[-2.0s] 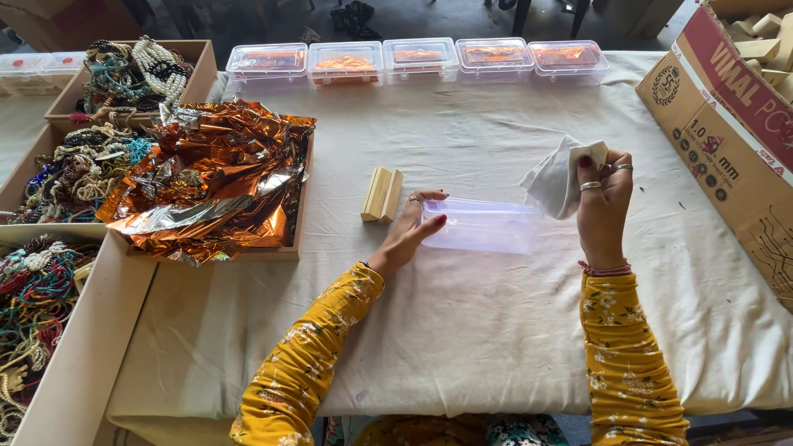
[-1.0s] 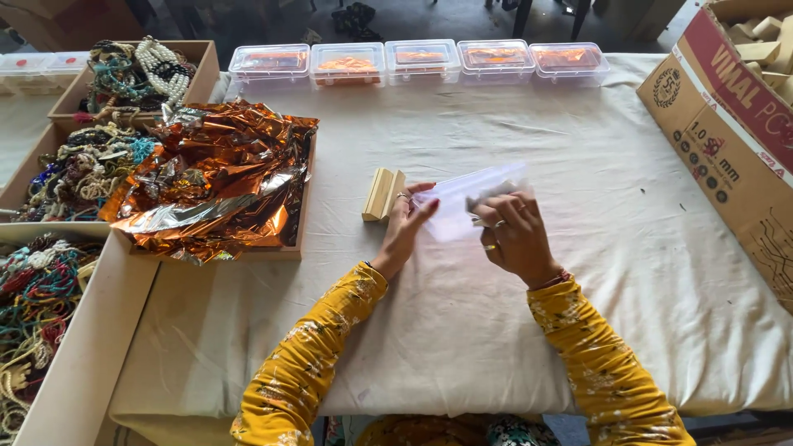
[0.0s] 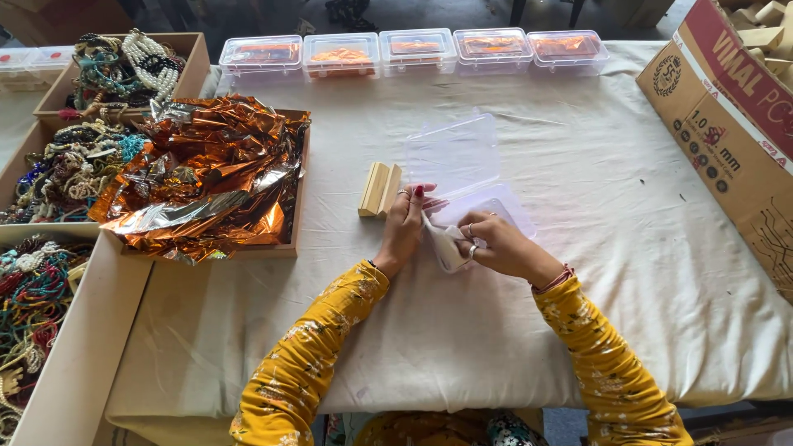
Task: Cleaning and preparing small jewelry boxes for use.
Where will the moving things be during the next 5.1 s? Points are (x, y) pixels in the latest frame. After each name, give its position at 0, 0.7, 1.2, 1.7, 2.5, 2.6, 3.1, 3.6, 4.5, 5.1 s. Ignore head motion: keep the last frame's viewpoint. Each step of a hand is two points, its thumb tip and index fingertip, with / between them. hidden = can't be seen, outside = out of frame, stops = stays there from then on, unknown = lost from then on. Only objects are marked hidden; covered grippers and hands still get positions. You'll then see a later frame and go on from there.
clear plastic hinged box: (468, 193) (468, 191) (475, 199) (468, 193) (462, 192) (459, 193) (469, 195) (470, 195) (468, 195) (464, 209)
white wiping cloth: (446, 244) (463, 213) (447, 242) (455, 232) (453, 228) (479, 225) (442, 252) (444, 239) (452, 226) (500, 207)
left hand: (420, 188)/(434, 189) (420, 188)/(436, 190) (425, 190)/(435, 190) (421, 190)/(439, 191) (424, 197)/(444, 205) (425, 197)/(442, 202) (423, 197)/(442, 202) (425, 201)/(435, 215) (437, 200)/(445, 204) (491, 256)/(471, 214)
right hand: (459, 241)/(457, 236) (461, 241)/(457, 235) (446, 249)/(440, 232) (459, 237)/(445, 218) (458, 231)/(447, 219) (479, 218)/(471, 212) (448, 259)/(442, 258) (442, 245)/(437, 236) (455, 253)/(448, 240) (491, 226)/(490, 211)

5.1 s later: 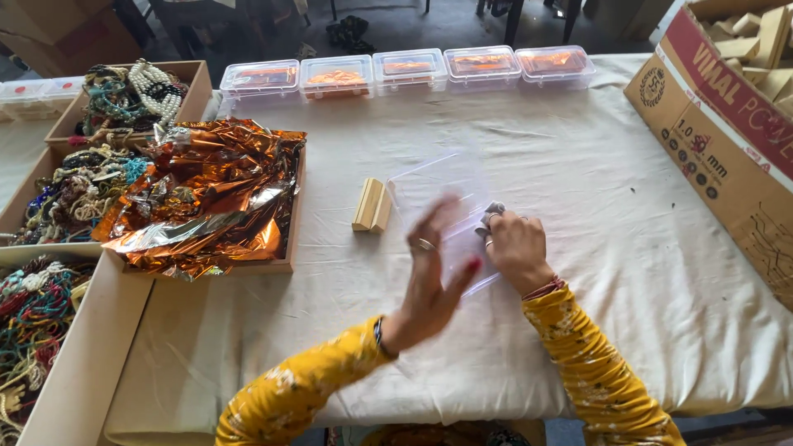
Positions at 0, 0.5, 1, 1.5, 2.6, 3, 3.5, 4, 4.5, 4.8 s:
clear plastic hinged box: (456, 221) (454, 225) (456, 226) (452, 230) (465, 207) (458, 220) (463, 227) (468, 237) (470, 249) (469, 251)
white wiping cloth: (491, 217) (482, 232) (474, 233) (485, 224) (483, 220) (482, 195) (484, 195) (442, 206) (437, 193) (440, 189)
left hand: (475, 265)/(454, 225) outside outside (499, 302)/(487, 317) (421, 207)/(437, 202) (412, 207)/(440, 198) (417, 210)/(438, 199) (419, 211)/(447, 207) (423, 216)/(447, 222) (424, 214)/(447, 218)
right hand: (483, 236)/(481, 221) (482, 250)/(483, 240) (477, 250)/(474, 239) (481, 236)/(486, 230) (472, 235)/(470, 225) (472, 217)/(470, 205) (484, 225)/(470, 210) (463, 230)/(439, 204) (445, 220)/(436, 182) (446, 211)/(444, 184)

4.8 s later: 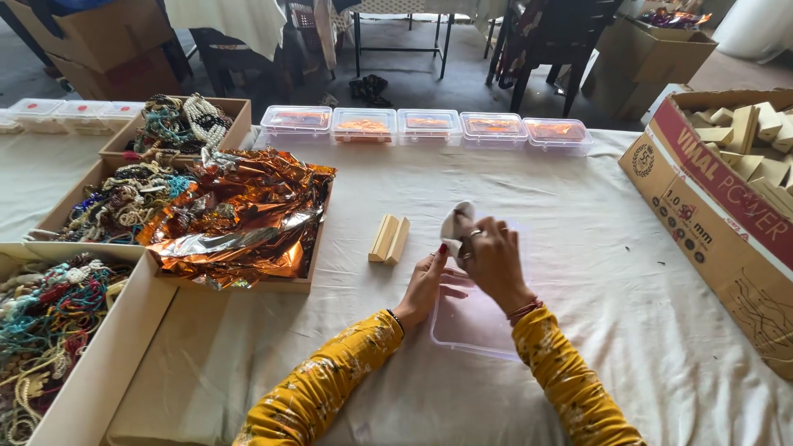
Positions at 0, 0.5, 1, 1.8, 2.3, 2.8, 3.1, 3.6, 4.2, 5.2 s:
clear plastic hinged box: (481, 287) (481, 284) (480, 281) (480, 279) (477, 274) (482, 280) (482, 281) (484, 286) (478, 267) (477, 244)
white wiping cloth: (457, 227) (470, 237) (502, 239) (462, 230) (478, 258) (512, 232) (506, 251) (466, 240) (451, 252) (452, 267)
left hand: (441, 248)/(461, 255) (442, 250)/(461, 260) (442, 248)/(466, 248) (433, 248)/(456, 261) (437, 246)/(458, 243) (444, 249)/(468, 248) (441, 247)/(465, 244) (442, 250)/(462, 255) (434, 243)/(456, 241) (443, 246)/(451, 230)
right hand: (461, 247)/(462, 222) (472, 252)/(471, 232) (494, 249)/(498, 235) (452, 257)/(444, 240) (483, 269)/(479, 261) (518, 244)/(515, 231) (510, 260)/(505, 252) (466, 251)/(460, 240) (467, 261)/(458, 253) (457, 284)/(445, 268)

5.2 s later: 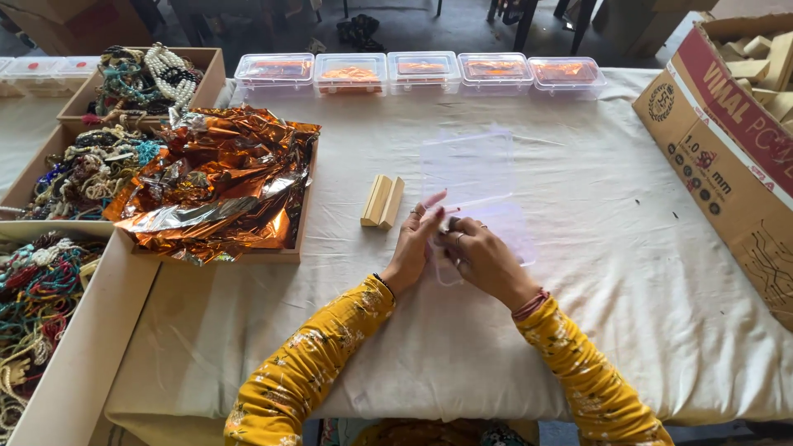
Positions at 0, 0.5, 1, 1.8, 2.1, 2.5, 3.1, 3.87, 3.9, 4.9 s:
white wiping cloth: (446, 232) (477, 224) (470, 226) (449, 230) (493, 227) (466, 229) (488, 221) (493, 256) (499, 255) (489, 265)
left hand: (436, 209)/(445, 191) (433, 205)/(448, 210) (434, 207)/(446, 215) (433, 208)/(446, 218) (435, 207)/(447, 213) (432, 206)/(442, 215) (430, 207)/(444, 213) (423, 205)/(439, 209) stops
right hand: (452, 250)/(440, 233) (477, 231)/(473, 218) (468, 233)/(474, 227) (451, 252)/(444, 241) (504, 231)/(503, 234) (464, 224)/(470, 220) (492, 222)/(490, 214) (490, 263)/(483, 257) (498, 259)/(491, 254) (481, 269)/(474, 263)

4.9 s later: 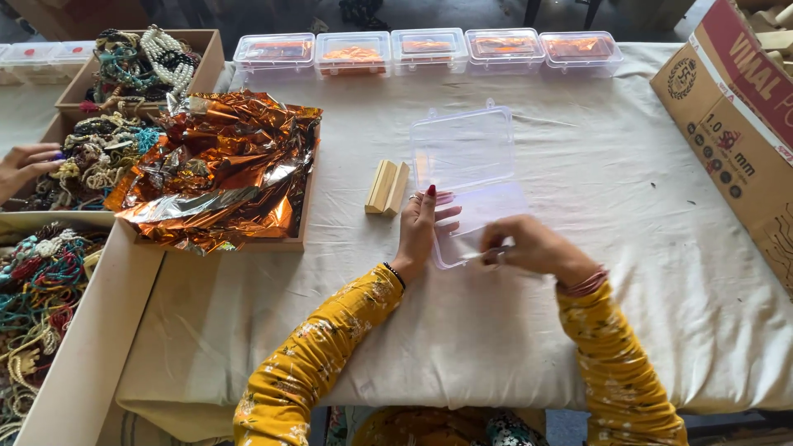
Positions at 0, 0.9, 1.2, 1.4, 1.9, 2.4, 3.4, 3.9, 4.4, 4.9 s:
clear plastic hinged box: (470, 187) (473, 186) (460, 180) (478, 192) (488, 205) (472, 190) (473, 199) (485, 218) (496, 194) (482, 189)
white wiping cloth: (498, 255) (543, 190) (525, 222) (522, 210) (519, 217) (469, 216) (488, 206) (517, 208) (566, 191) (483, 197)
left hand: (430, 191)/(445, 196) (433, 191)/(447, 195) (421, 188)/(438, 191) (434, 190)/(449, 196) (436, 194)/(452, 202) (417, 186)/(448, 196) (431, 188)/(442, 181) (478, 252)/(446, 174) (482, 230)/(464, 202) (476, 235)/(434, 169)
right hand: (490, 260)/(482, 253) (553, 195)/(552, 183) (533, 223)/(531, 211) (526, 205)/(530, 198) (521, 208)/(528, 204) (477, 221)/(476, 207) (503, 213)/(498, 205) (542, 207)/(523, 207) (579, 199)/(575, 189) (488, 227)/(474, 191)

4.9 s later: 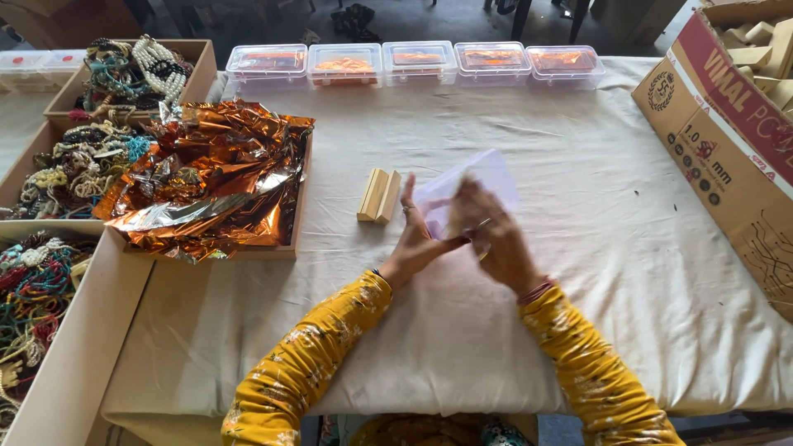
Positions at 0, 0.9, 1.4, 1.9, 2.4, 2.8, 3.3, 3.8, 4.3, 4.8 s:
clear plastic hinged box: (466, 196) (463, 215) (463, 221) (473, 217) (465, 224) (475, 221) (492, 222) (484, 200) (461, 180) (461, 180)
white wiping cloth: (466, 204) (489, 186) (477, 190) (428, 200) (458, 198) (528, 172) (602, 186) (609, 203) stops
left hand: (462, 242)/(418, 178) (415, 197)/(444, 205) (404, 195)/(429, 196) (394, 196)/(426, 187) (399, 193)/(429, 187) (453, 224)/(424, 182) (464, 278)/(472, 262) (440, 252)/(453, 209) (362, 170)/(347, 144) (190, 145)/(190, 132)
right hand: (473, 233)/(458, 198) (484, 207)/(491, 174) (467, 214)/(469, 184) (419, 234)/(415, 207) (449, 222)/(445, 197) (531, 185)/(531, 179) (610, 198)/(611, 187) (522, 211)/(534, 194) (483, 232)/(499, 211) (479, 226)/(493, 196)

